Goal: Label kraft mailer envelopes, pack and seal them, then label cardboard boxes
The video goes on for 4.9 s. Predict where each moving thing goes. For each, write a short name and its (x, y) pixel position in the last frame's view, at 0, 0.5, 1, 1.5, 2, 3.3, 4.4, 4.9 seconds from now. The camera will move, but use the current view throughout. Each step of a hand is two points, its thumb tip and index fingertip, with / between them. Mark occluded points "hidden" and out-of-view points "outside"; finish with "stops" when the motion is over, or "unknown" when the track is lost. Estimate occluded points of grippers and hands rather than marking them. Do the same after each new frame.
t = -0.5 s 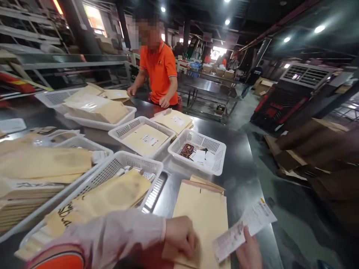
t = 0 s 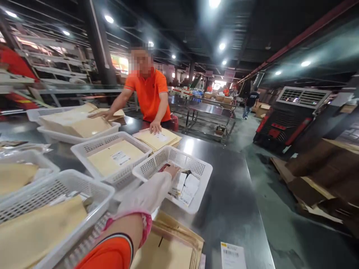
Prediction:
left hand: (180, 173)/(179, 170) (183, 189)/(178, 195) outside outside outside outside outside outside

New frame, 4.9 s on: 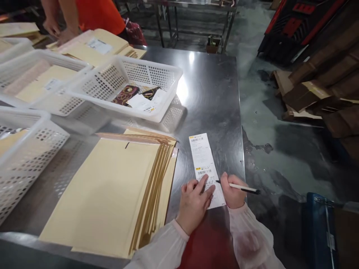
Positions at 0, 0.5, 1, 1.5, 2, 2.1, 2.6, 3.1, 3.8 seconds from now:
strip of white shipping labels: (206, 169) (206, 169) (206, 169) (206, 169) (206, 169) (206, 169) (203, 170) outside hidden
black and white pen: (238, 187) (237, 184) (236, 183) (238, 184) (239, 164) (207, 121) hidden hidden hidden
left hand: (209, 194)/(214, 186) (209, 193)/(214, 186) (209, 193)/(214, 187) (210, 193)/(214, 186) (213, 202)/(214, 195) (215, 210)/(214, 194) (171, 236)/(181, 226) outside/(144, 268) unknown
right hand: (224, 172)/(228, 189) (223, 171)/(227, 188) (223, 172)/(228, 189) (224, 172)/(229, 189) (220, 148)/(219, 147) (182, 115)/(186, 123) (202, 170)/(209, 161) outside unknown

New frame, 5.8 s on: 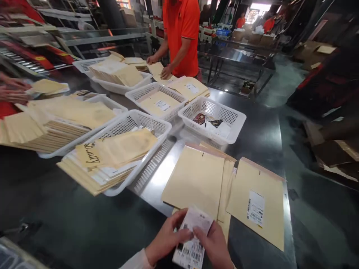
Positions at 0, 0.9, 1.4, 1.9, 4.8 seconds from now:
strip of white shipping labels: (192, 239) (175, 261) outside (116, 242) (200, 240)
kraft mailer envelope: (194, 182) (193, 180) (251, 200) (280, 235) hidden
right hand: (194, 226)/(193, 218) (209, 180)/(217, 180) (258, 193)/(271, 190) outside (207, 234)/(203, 220)

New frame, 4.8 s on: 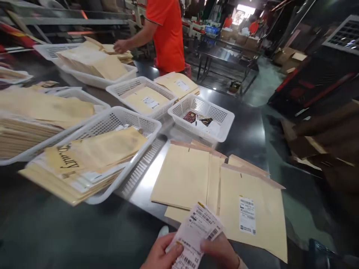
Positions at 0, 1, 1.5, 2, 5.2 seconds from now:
strip of white shipping labels: (194, 238) (173, 211) (171, 220) (168, 230) hidden
kraft mailer envelope: (181, 177) (181, 177) (179, 175) (244, 208) hidden
left hand: (181, 249)/(187, 240) (167, 247)/(177, 236) unknown
right hand: (200, 232)/(196, 218) (186, 167)/(194, 162) (200, 167)/(206, 162) (240, 200)/(255, 193) unknown

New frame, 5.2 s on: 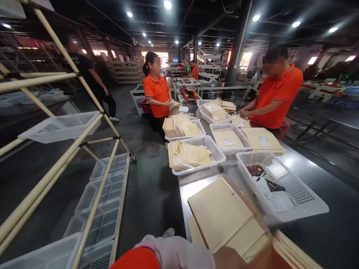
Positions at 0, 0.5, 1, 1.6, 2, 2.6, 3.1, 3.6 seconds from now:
strip of white shipping labels: hidden hidden (181, 170) (172, 137) (180, 177) (185, 179) (222, 161) (210, 177)
bundle of labeled kraft mailers: (289, 256) (188, 157) (195, 149) (191, 147) stops
left hand: outside (170, 160)/(176, 162) (191, 152)/(192, 155) (171, 104)/(170, 116) (178, 170)/(181, 167) (182, 172)/(182, 173) (182, 152)/(175, 152) (202, 177)/(204, 180)

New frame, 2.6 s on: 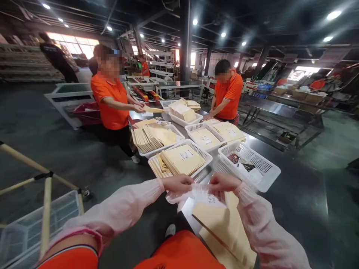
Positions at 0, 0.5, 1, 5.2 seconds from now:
strip of white shipping labels: (196, 197) (223, 165) (214, 182) (114, 132)
left hand: (192, 191)/(190, 192) (180, 169)/(172, 171) (206, 185)/(208, 187) (121, 127)/(117, 135)
right hand: (209, 193)/(216, 192) (227, 157)/(227, 162) (223, 161)/(219, 165) (177, 130)/(177, 130)

